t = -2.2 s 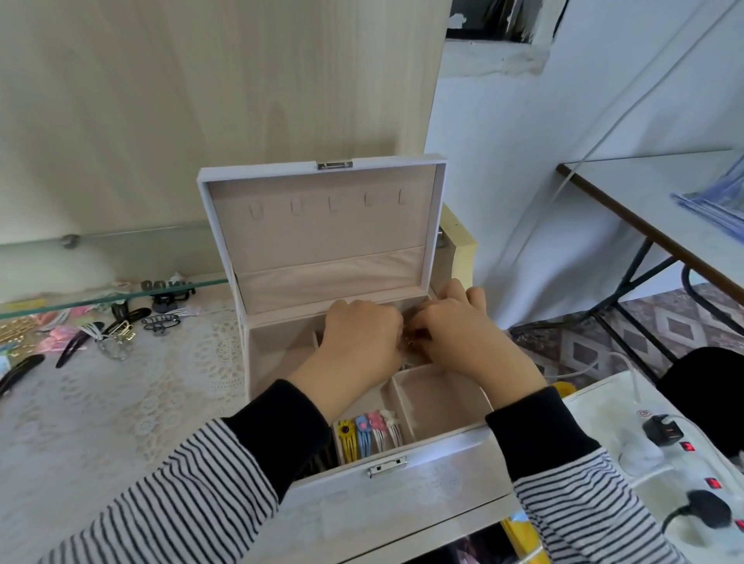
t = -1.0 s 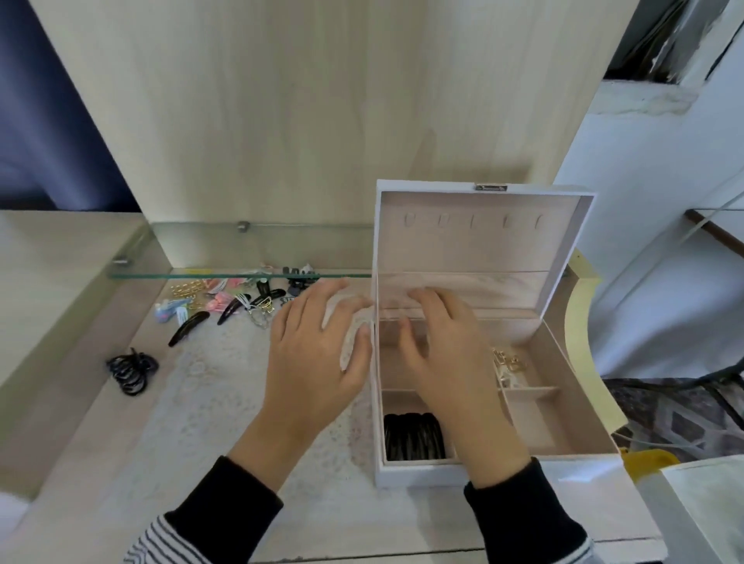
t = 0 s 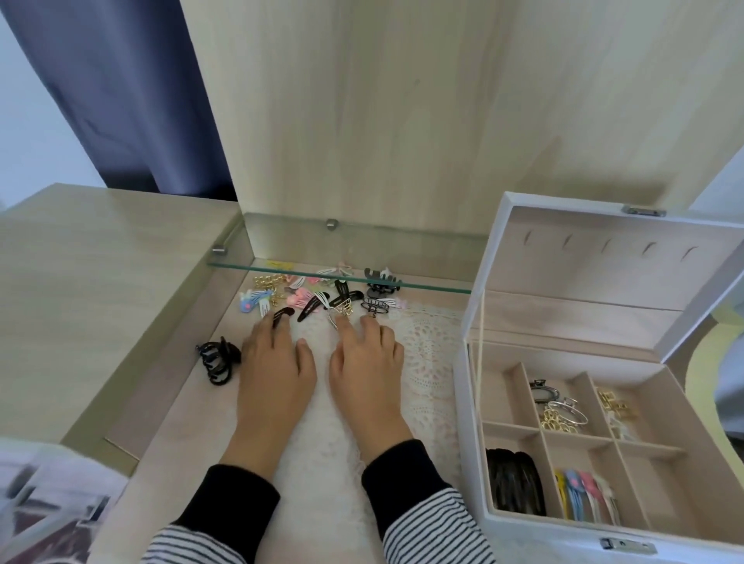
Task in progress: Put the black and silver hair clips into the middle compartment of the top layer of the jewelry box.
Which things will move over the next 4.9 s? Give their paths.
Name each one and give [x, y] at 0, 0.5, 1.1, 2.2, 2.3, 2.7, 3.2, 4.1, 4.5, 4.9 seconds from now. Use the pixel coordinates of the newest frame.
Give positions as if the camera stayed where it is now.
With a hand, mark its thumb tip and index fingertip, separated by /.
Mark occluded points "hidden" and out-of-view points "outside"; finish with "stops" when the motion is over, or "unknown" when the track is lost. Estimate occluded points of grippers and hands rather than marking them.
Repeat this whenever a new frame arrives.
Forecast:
black snap hair clip: [282, 314] [303, 338] [305, 339] [459, 332] [497, 360] [537, 444] [524, 453] [528, 465] [528, 476] hidden
silver wire hair clip: [334, 320] [343, 338] [341, 340] [502, 297] [547, 309] [568, 368] [562, 387] stops
left hand: [296, 346]/[281, 319] [294, 351]/[301, 342] [294, 353]/[300, 328] [460, 321]/[477, 295] [497, 345]/[519, 325] [542, 444]/[558, 433] [529, 452]/[534, 435] [523, 452]/[528, 431] [528, 454]/[510, 430] [545, 438]/[533, 425]
right hand: [342, 351]/[343, 319] [340, 345]/[353, 325] [343, 349]/[345, 337] [507, 301]/[503, 292] [546, 310]/[547, 303] [566, 362]/[566, 358] [577, 372]/[569, 362] [578, 360]/[576, 369] [579, 360]/[576, 368] [578, 357]/[575, 362]

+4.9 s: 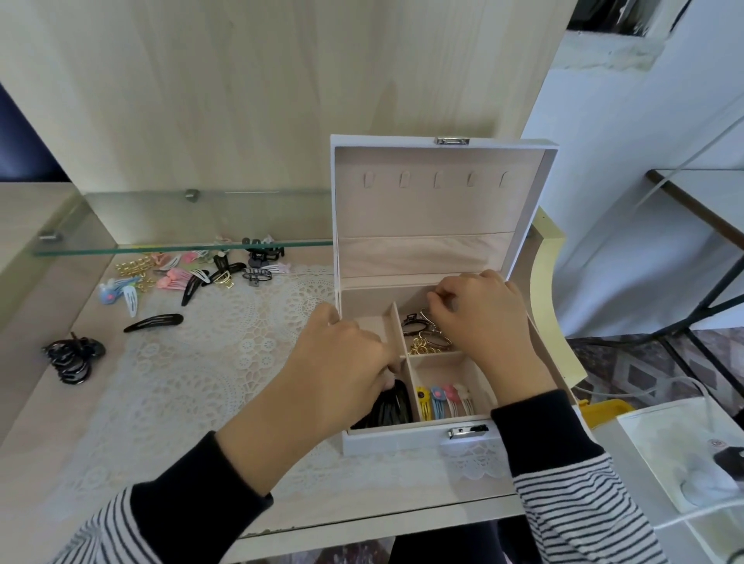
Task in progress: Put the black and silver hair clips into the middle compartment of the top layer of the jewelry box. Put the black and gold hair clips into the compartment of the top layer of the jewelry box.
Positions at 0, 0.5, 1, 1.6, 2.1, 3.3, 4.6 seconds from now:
black snap hair clip: [153, 322] [153, 322] [153, 322] [162, 320] [163, 322] [145, 300] [395, 379]
dark metal claw clip: [257, 274] [257, 274] [257, 274] [257, 274] [244, 297] [201, 277] [437, 304]
left hand: [402, 360]/[398, 353] [290, 314]/[307, 309] [179, 320]/[182, 300] [171, 333]/[169, 313] [172, 334]/[177, 319] [147, 312]/[156, 291] [390, 380]/[402, 365]
right hand: [434, 286]/[437, 292] [370, 280]/[374, 258] [234, 291]/[231, 255] [229, 304]/[252, 266] [236, 311]/[253, 298] [208, 297]/[203, 277] [444, 305]/[428, 284]

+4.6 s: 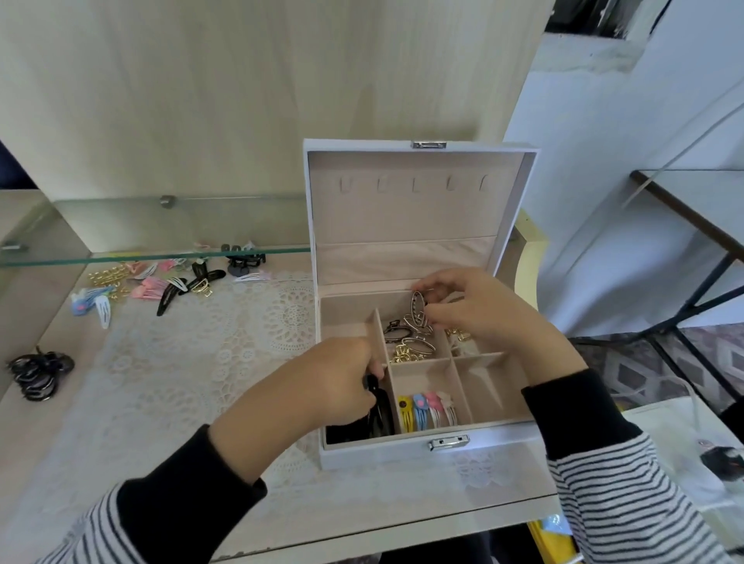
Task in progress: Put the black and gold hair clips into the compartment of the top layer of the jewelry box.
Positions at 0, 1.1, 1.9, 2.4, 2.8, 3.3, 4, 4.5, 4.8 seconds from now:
black snap hair clip: [373, 390] [382, 404] hidden hidden hidden hidden hidden hidden hidden
dark metal claw clip: [418, 310] [397, 332] stops
black snap hair clip: [167, 299] [167, 299] [167, 299] [167, 299] [166, 302] [164, 307] [173, 324] [171, 313] [160, 303]
gold wire hair clip: [201, 287] [201, 287] [201, 287] [201, 287] [201, 287] [203, 297] [207, 303] [203, 298] [190, 298]
left hand: [371, 390]/[384, 373] [344, 396]/[348, 383] [307, 321]/[332, 305] [175, 323]/[182, 307] [165, 319]/[163, 296] [158, 326]/[165, 313] [169, 319]/[161, 314] [165, 321]/[168, 310] [156, 309]/[156, 295]
right hand: [425, 312]/[409, 290] [402, 317]/[395, 318] [372, 278]/[366, 273] [208, 309]/[202, 283] [196, 317]/[203, 278] [210, 313]/[208, 293] [205, 311]/[218, 293] [206, 307]/[208, 287] [198, 309]/[189, 284]

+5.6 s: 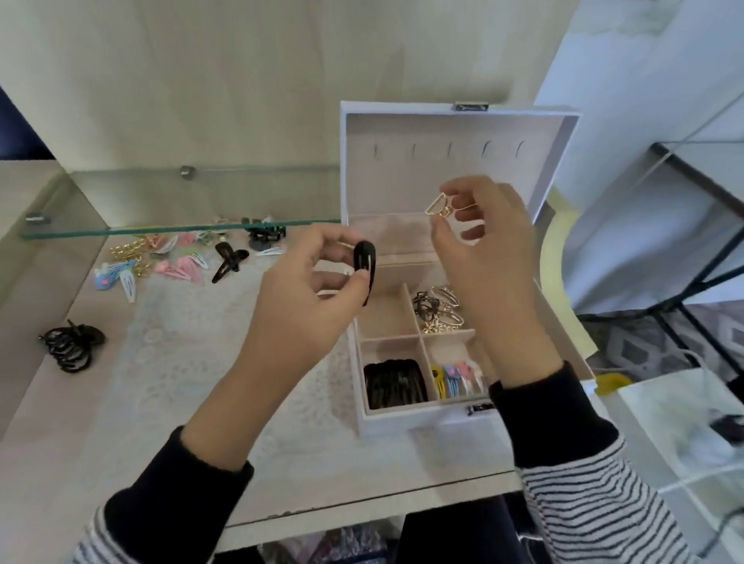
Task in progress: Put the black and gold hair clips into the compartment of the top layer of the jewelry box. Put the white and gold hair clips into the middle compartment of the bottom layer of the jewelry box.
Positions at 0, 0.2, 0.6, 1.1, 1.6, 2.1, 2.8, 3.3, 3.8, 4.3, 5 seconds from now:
black snap hair clip: [365, 270] [397, 296] [417, 346] [417, 363] [416, 375] hidden hidden hidden hidden hidden hidden
gold wire hair clip: [443, 206] [486, 241] [503, 272] [492, 303] stops
white snap clip with green decoration: [128, 285] [128, 285] [128, 285] [128, 285] [128, 285] [128, 285] [128, 285] [128, 285] [156, 288] [183, 292] [179, 299]
white snap clip with pale pink decoration: [270, 251] [270, 251] [270, 251] [270, 251] [270, 251] [270, 251] [270, 251] [270, 251] [270, 251] [270, 251] [268, 269]
left hand: [363, 271]/[367, 240] [396, 294]/[413, 263] [419, 344]/[431, 329] [413, 357]/[419, 344] [400, 356]/[402, 350] [411, 355]/[406, 344] [250, 289]/[261, 266] [186, 309]/[153, 281] [182, 295]/[137, 271] [182, 302]/[174, 272] [180, 293]/[174, 280]
right hand: [440, 218]/[440, 188] [485, 248]/[480, 230] [519, 276]/[500, 266] [514, 296]/[495, 306] [512, 292]/[490, 295] [489, 282]/[476, 282] [335, 260]/[330, 234] [242, 312]/[252, 274] [262, 281]/[285, 243] [266, 281]/[278, 237] [276, 283]/[277, 254]

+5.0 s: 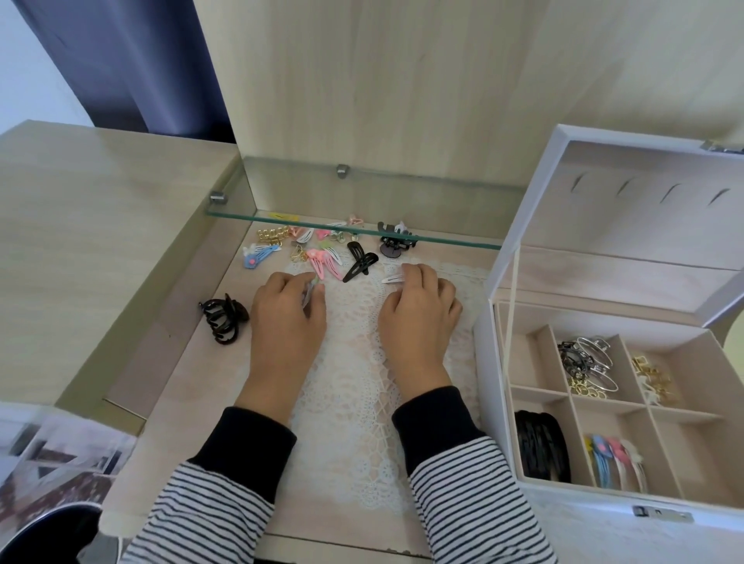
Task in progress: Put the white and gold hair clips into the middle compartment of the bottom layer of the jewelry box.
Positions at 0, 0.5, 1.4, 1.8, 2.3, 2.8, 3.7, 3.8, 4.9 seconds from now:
white snap clip with green decoration: [309, 291] [318, 287] [653, 249] [742, 366] [698, 459] [694, 461] [679, 480] [680, 482] [678, 476]
white snap clip with pale pink decoration: [394, 278] [389, 286] [627, 296] outside [727, 459] [711, 469] [695, 479] [690, 479] [685, 477]
left hand: [316, 287]/[310, 272] [328, 285]/[321, 270] [642, 248]/[677, 231] [743, 352]/outside [711, 435]/[704, 433] [707, 430]/[687, 421] [689, 427]/[656, 416] [695, 431]/[657, 417] [610, 345]/[614, 333]
right hand: [403, 295]/[407, 265] [407, 301]/[405, 286] [652, 291]/[635, 286] outside [722, 438]/[710, 429] [696, 432]/[684, 424] [681, 410]/[692, 391] [678, 414]/[686, 392] [636, 340]/[632, 325]

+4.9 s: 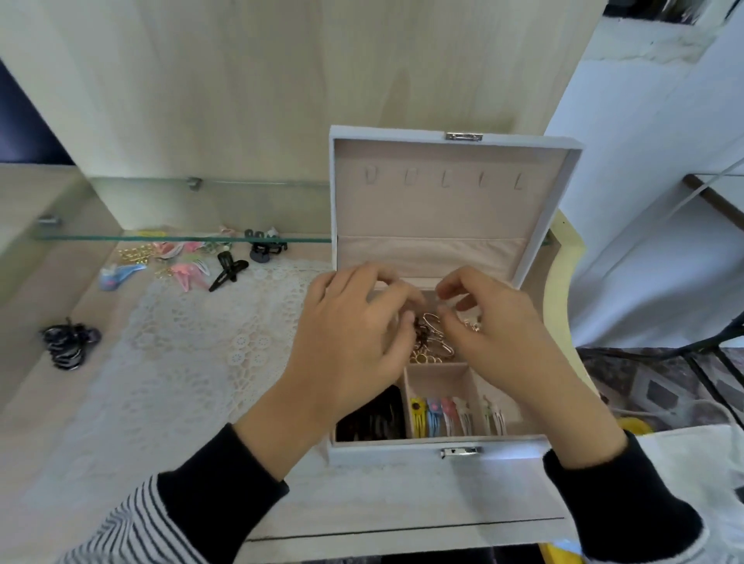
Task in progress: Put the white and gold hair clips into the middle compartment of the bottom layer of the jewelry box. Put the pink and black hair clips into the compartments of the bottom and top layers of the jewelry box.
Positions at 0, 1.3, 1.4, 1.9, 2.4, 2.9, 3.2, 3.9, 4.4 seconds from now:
pink snap hair clip: [193, 274] [193, 274] [184, 277] [189, 289] [190, 300] [188, 299] [196, 286] [346, 300] [353, 306]
pink snap hair clip: [181, 277] [181, 277] [189, 277] [197, 282] [199, 296] [201, 299] [198, 300] [190, 303] [190, 303]
black snap hair clip: [228, 274] [228, 274] [235, 277] [239, 293] [231, 294] [218, 289] [207, 285] [373, 371] [378, 386]
left hand: [406, 312]/[415, 301] [191, 308]/[185, 278] [186, 311]/[185, 285] [179, 302]/[168, 281] [181, 308]/[176, 297] [175, 311]/[178, 296] [183, 284]/[187, 269] [338, 294]/[341, 278] [350, 302]/[351, 283]
right hand: [436, 305]/[434, 293] [221, 308]/[222, 288] [225, 307]/[226, 295] [232, 299]/[245, 288] [234, 312]/[235, 298] [221, 320]/[222, 296] [194, 287]/[190, 273] [372, 355]/[370, 349] [374, 372]/[369, 370]

